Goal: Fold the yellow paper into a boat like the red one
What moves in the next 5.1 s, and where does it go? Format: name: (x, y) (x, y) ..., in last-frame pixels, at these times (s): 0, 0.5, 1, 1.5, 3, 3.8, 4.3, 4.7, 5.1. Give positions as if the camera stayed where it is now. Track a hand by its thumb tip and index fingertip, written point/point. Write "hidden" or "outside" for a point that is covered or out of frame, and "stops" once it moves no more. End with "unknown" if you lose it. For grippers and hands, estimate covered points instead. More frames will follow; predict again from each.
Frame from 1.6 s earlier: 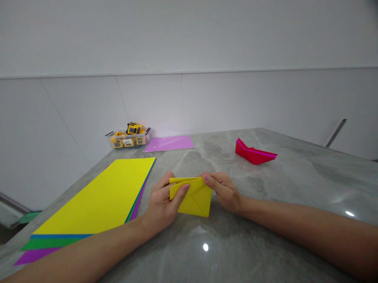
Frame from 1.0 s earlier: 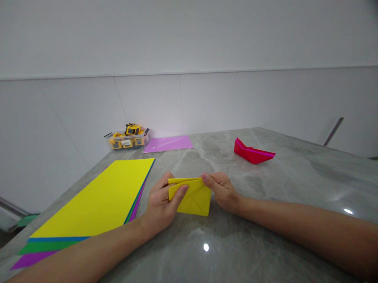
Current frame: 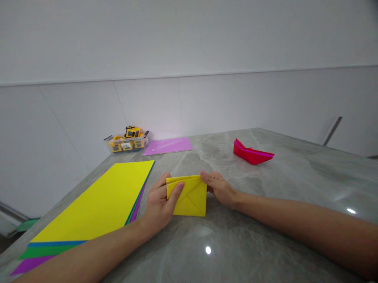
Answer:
folded yellow paper: (188, 195) (190, 194) (191, 195) (188, 180) (190, 184) (191, 186) (189, 184) stops
left hand: (182, 185)/(178, 200) (184, 189)/(183, 201) (182, 182)/(180, 198) (181, 177)/(183, 191) (183, 184)/(185, 193) (188, 192)/(197, 197) (188, 190)/(195, 194) stops
right hand: (200, 172)/(196, 193) (198, 179)/(193, 190) (201, 167)/(196, 185) (186, 194)/(186, 206) (190, 204)/(197, 213) (194, 208)/(195, 216) (195, 204)/(199, 210) (197, 196)/(205, 215) (198, 204)/(202, 209)

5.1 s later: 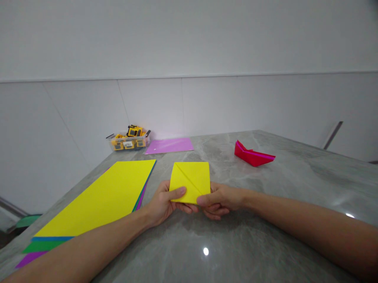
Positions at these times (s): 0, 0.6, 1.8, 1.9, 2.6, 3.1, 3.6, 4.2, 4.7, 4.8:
folded yellow paper: (190, 182) (191, 181) (190, 180) (190, 179) (188, 179) (194, 186) (196, 189) (195, 194) stops
left hand: (189, 190)/(197, 192) (189, 189)/(195, 191) (190, 191)/(196, 193) (189, 188)/(194, 189) (186, 180)/(188, 186) (189, 186)/(194, 193) (192, 189)/(196, 197) (197, 194)/(195, 191) (195, 190)/(194, 186) (196, 192)/(195, 187)
right hand: (200, 203)/(204, 208) (199, 191)/(216, 218) (196, 199)/(209, 209) (196, 199)/(208, 208) (198, 201)/(209, 209) (196, 200)/(195, 208) (195, 199)/(187, 199) (193, 198)/(187, 189) stops

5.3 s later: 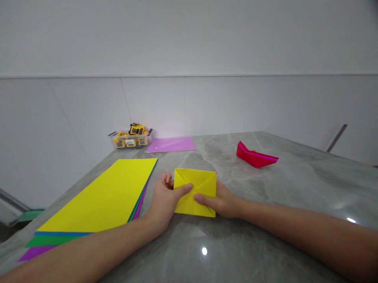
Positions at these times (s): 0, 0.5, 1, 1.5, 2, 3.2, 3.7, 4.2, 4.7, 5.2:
folded yellow paper: (196, 192) (195, 194) (200, 199) (204, 189) (198, 188) (192, 187) (196, 176) (196, 175) (197, 178) (194, 179)
left hand: (193, 186)/(174, 184) (188, 177)/(183, 177) (197, 193)/(199, 189) (190, 181)/(198, 188) (197, 196)/(200, 191) (194, 191)/(196, 177) (195, 186)/(195, 182) (194, 186)/(189, 200) (195, 190)/(190, 204) (192, 189)/(188, 200)
right hand: (195, 199)/(188, 190) (196, 202)/(187, 190) (204, 206)/(191, 196) (208, 188)/(208, 192) (202, 169)/(203, 178) (197, 181)/(197, 189) (201, 172)/(200, 179) (203, 170)/(197, 176) (204, 172)/(195, 178) (202, 175)/(199, 190)

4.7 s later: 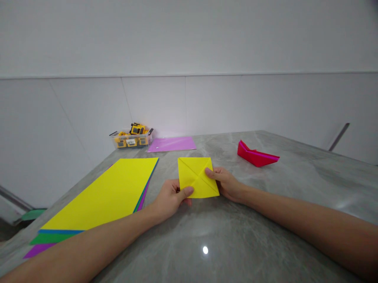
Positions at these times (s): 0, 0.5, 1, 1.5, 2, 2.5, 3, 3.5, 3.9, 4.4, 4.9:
folded yellow paper: (197, 177) (195, 178) (195, 184) (192, 187) (195, 195) (195, 196) (196, 197) (198, 169) (191, 177) (192, 174) (189, 184)
left hand: (195, 189)/(191, 203) (193, 188)/(189, 199) (191, 180)/(191, 175) (195, 187)/(193, 177) (198, 195)/(194, 182) (200, 193)/(191, 181) (198, 194)/(190, 181) (193, 179)/(194, 177) (180, 173)/(183, 178) (190, 179)/(189, 174) (194, 188)/(192, 179)
right hand: (204, 171)/(196, 177) (203, 174)/(199, 189) (203, 178)/(200, 190) (197, 183)/(195, 187) (202, 191)/(200, 192) (201, 193)/(201, 194) (202, 186)/(205, 196) (208, 165)/(209, 181) (195, 193)/(204, 209) (197, 192)/(209, 203) (197, 203)/(201, 209)

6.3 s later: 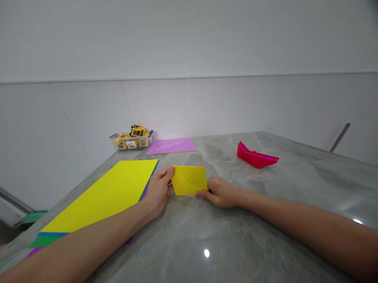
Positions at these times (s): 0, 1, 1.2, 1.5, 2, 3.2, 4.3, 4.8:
folded yellow paper: (190, 180) (194, 179) (195, 178) (196, 179) (197, 179) (188, 195) stops
left hand: (176, 168)/(181, 170) (175, 171)/(179, 167) (175, 173)/(178, 166) (175, 175)/(179, 167) (178, 174)/(181, 167) (188, 183)/(187, 178) (184, 200)/(189, 200) (185, 193)/(190, 194)
right hand: (198, 195)/(203, 200) (204, 180)/(210, 195) (205, 176)/(212, 190) (205, 174)/(212, 188) (202, 174)/(203, 185) (200, 188)/(201, 188) (207, 190)/(206, 193) (210, 188)/(205, 193)

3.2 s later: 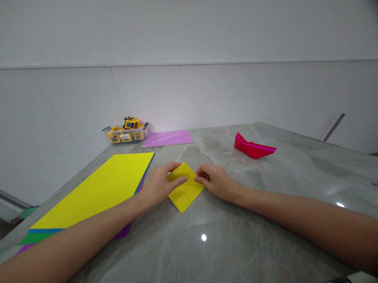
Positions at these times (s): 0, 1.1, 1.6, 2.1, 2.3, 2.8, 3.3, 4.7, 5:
left hand: (184, 175)/(184, 169) (181, 191)/(186, 191) (182, 185)/(187, 185) (183, 184)/(187, 184) (184, 183)/(184, 186) (184, 183)/(182, 188) (184, 184)/(184, 186) (185, 182)/(184, 181) (184, 181)/(183, 183)
right hand: (197, 179)/(198, 179) (204, 180)/(203, 184) (207, 179)/(202, 184) (204, 179)/(203, 183) (204, 180)/(203, 184) (202, 181)/(202, 183) stops

